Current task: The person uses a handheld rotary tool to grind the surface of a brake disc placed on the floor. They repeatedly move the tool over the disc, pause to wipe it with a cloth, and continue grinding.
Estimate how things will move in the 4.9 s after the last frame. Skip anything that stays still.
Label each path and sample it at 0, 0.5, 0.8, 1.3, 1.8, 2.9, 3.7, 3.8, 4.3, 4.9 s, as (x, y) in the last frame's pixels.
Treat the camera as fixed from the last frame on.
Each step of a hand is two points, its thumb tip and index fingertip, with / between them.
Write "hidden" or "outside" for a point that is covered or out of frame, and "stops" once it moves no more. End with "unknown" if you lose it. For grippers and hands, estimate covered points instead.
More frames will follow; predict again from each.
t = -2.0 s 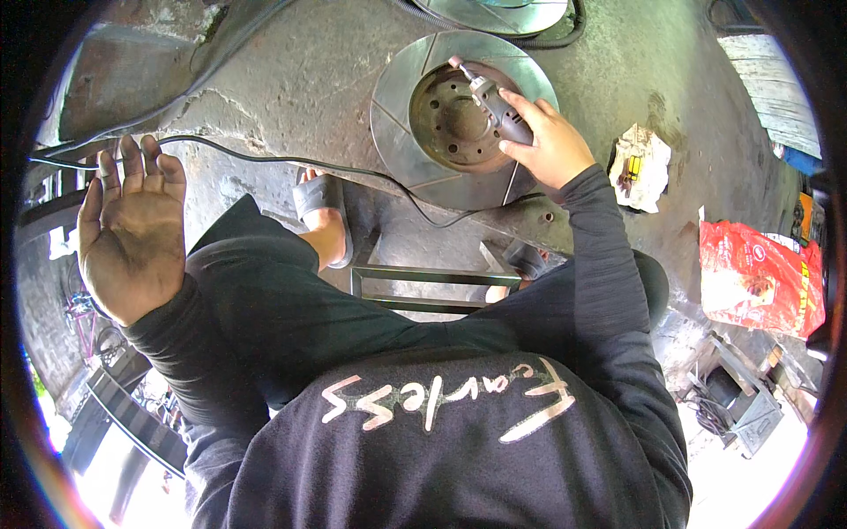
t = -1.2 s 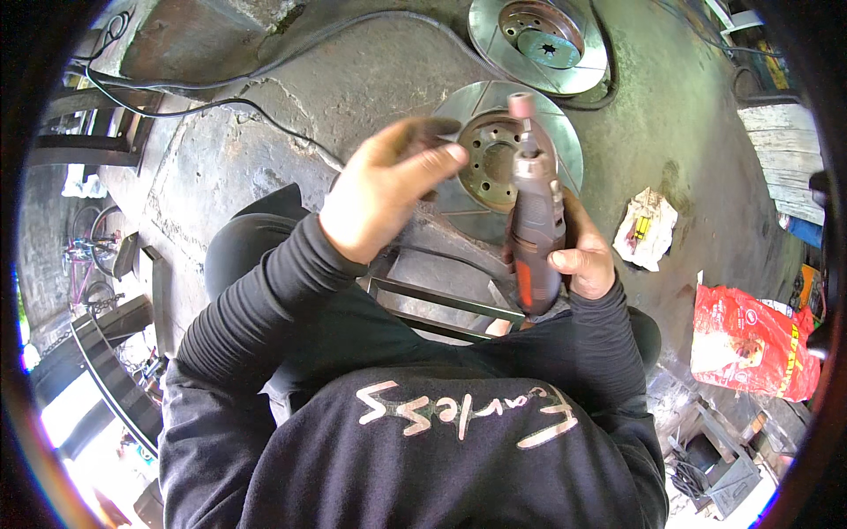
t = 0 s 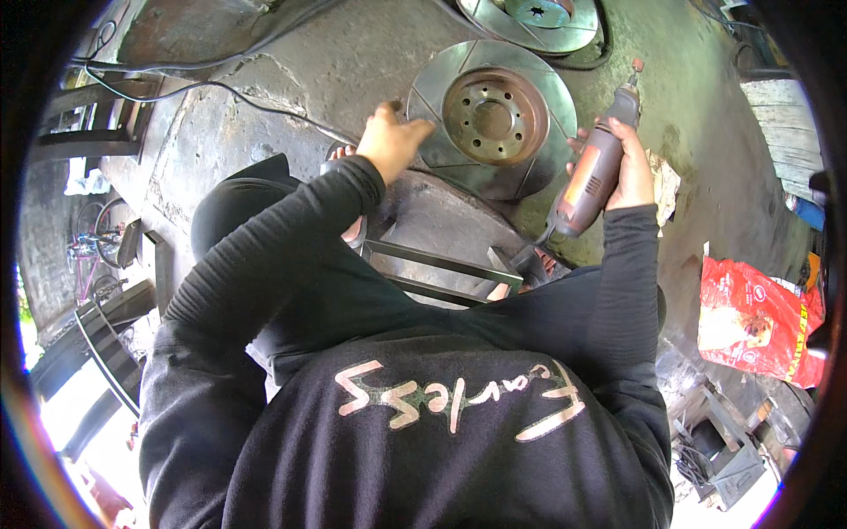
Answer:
grey corded rotary tool: (597, 161) (579, 157) (570, 159) (545, 205) (524, 193) (312, 52) (303, 49) (300, 51) (245, 79) (226, 91)
stained white cloth: (663, 188) (663, 188) (663, 188) (663, 188) (663, 188) (663, 188) (644, 185) (644, 182) (504, 129) (453, 101)
yellow screwdriver with grinding bits: (640, 191) (640, 191) (640, 191) (640, 191) (640, 191) (627, 176) (595, 170) stops
left hand: (429, 135)/(412, 114) (419, 97)/(436, 125) (413, 82)/(427, 115) (433, 51)/(419, 88) (536, 178)/(490, 133) (331, 47)/(342, 64) (320, 45)/(328, 57) (324, 42)/(324, 52) (259, 68)/(276, 79) (237, 87)/(262, 94)
right hand: (614, 116)/(596, 120) (589, 112)/(579, 120) (587, 118)/(576, 124) (572, 173)/(560, 173) (572, 154)/(558, 144) (613, 188)/(623, 168) (640, 185)/(659, 181) (642, 184)/(659, 177) (527, 119)/(542, 101) (479, 136)/(465, 121)

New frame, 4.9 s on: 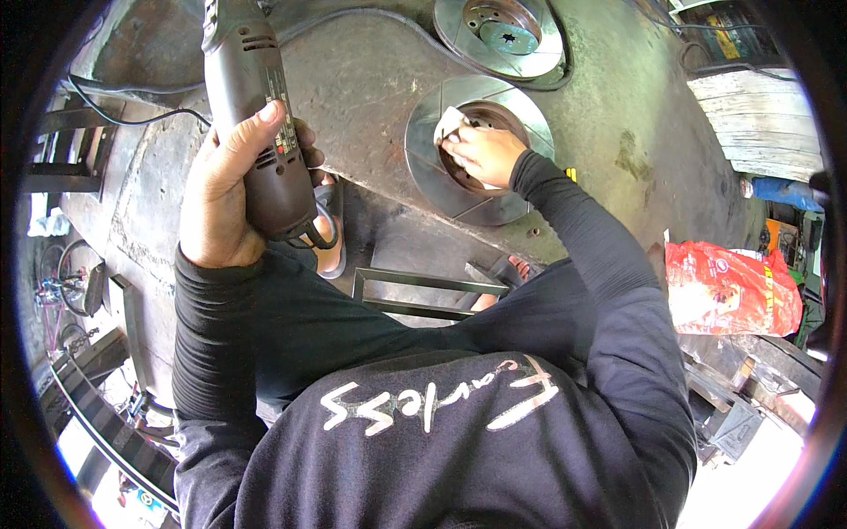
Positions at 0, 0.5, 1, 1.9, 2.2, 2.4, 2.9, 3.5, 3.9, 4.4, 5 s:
grey corded rotary tool: (253, 110) (257, 107) (253, 123) (280, 108) (270, 108) (271, 104) (275, 103) (288, 103) (344, 117) (435, 138) (474, 202)
stained white cloth: (454, 130) (477, 122) (512, 191) (469, 198) (534, 161) (513, 130) (465, 176) (533, 101) (612, 181) stops
left hand: (274, 105)/(286, 117) (276, 105)/(289, 119) (270, 115)/(285, 120) (300, 107)/(311, 120) (290, 108)/(303, 122) (292, 104)/(306, 117) (297, 100)/(308, 114) (304, 100)/(323, 121) (375, 123)/(360, 124) (460, 172)/(438, 138) (471, 255)/(454, 193)
right hand: (460, 159)/(446, 145) (496, 139)/(474, 116) (511, 173)/(524, 175) (470, 191)/(467, 188) (530, 140)/(529, 136) (514, 123)/(518, 119) (453, 165)/(456, 170) (545, 102)/(541, 92) (623, 183)/(628, 162) (539, 147)/(503, 132) (505, 163)/(474, 167)

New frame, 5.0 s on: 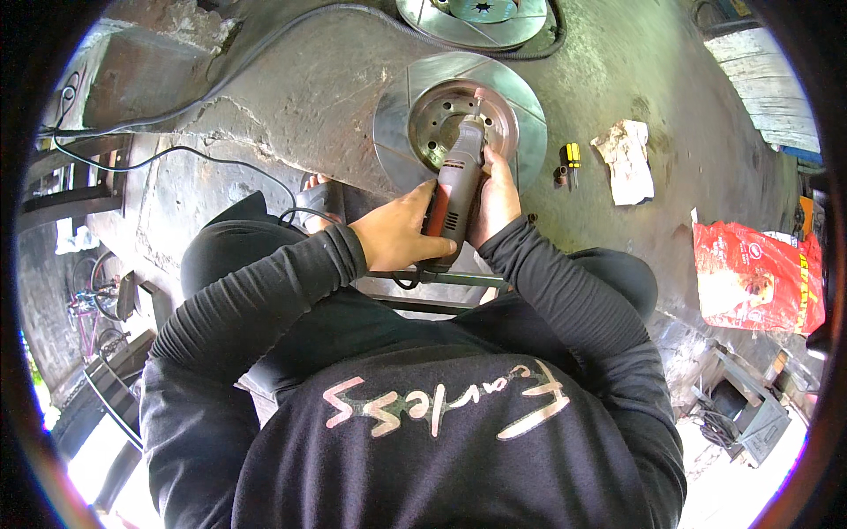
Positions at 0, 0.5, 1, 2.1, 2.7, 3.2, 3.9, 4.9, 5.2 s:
grey corded rotary tool: (454, 192) (457, 190) (458, 174) (444, 157) (450, 153) stops
left hand: (449, 250)/(432, 183) (455, 258)/(436, 186) (455, 228)/(439, 162) (436, 217)/(414, 155) stops
right hand: (487, 144)/(455, 153) (486, 143)/(456, 157) (482, 130)/(458, 142) (436, 147)/(435, 148) (440, 150)/(438, 150) (444, 146)/(439, 149) (440, 147)/(437, 149) (441, 153)/(441, 155) (444, 147)/(441, 156)

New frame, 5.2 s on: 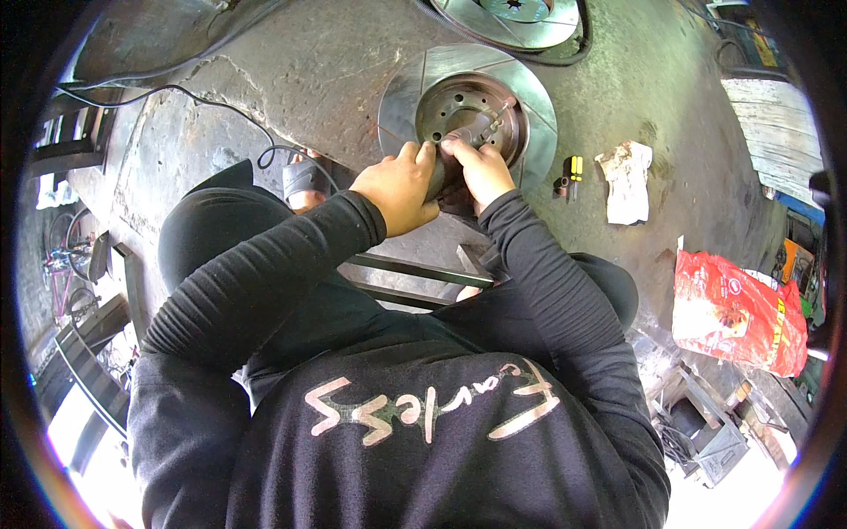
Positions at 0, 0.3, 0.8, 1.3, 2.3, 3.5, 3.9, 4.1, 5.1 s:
grey corded rotary tool: (454, 147) (450, 143) (450, 143) (452, 142) (451, 150) (456, 148) (454, 144) (456, 144) (479, 152)
left hand: (429, 206)/(422, 145) (428, 200)/(418, 138) (427, 200)/(417, 139) (427, 198)/(419, 137) (426, 209)/(419, 147) (430, 203)/(423, 141) (431, 202)/(420, 140) (432, 202)/(420, 140) (471, 231)/(447, 163)
right hand: (449, 140)/(443, 148) (442, 139)/(439, 141) (443, 139)/(438, 142) (444, 139)/(440, 141) (442, 148)/(438, 151) (448, 142)/(442, 142) (445, 139)/(439, 141) (445, 135)/(439, 143) (464, 157)/(488, 143)

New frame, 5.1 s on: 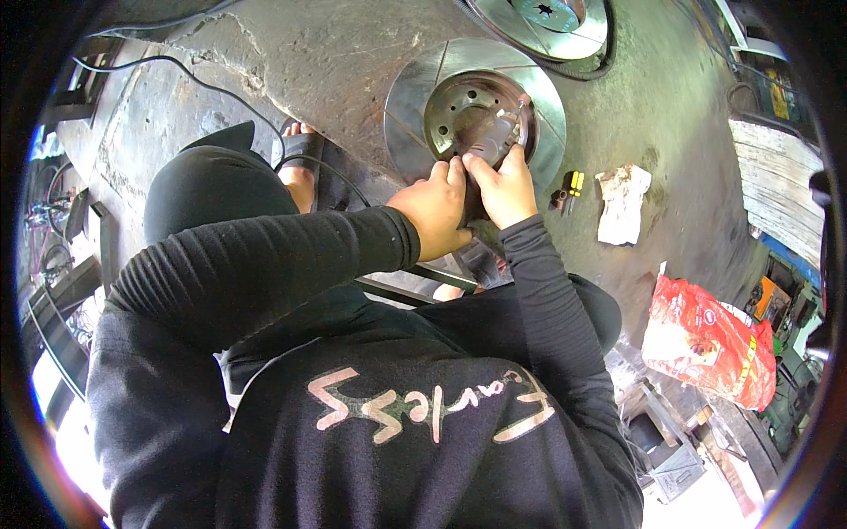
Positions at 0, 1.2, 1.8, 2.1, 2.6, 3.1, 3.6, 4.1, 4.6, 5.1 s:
grey corded rotary tool: (484, 153) (473, 148) (471, 144) stops
left hand: (465, 233)/(450, 159) (443, 226)/(437, 153) (439, 219)/(435, 146) stops
right hand: (468, 156)/(494, 145) (453, 151)/(479, 148) (453, 145)/(477, 144) (454, 147)/(477, 146) (454, 145)/(477, 147) (453, 142)/(478, 143) stops

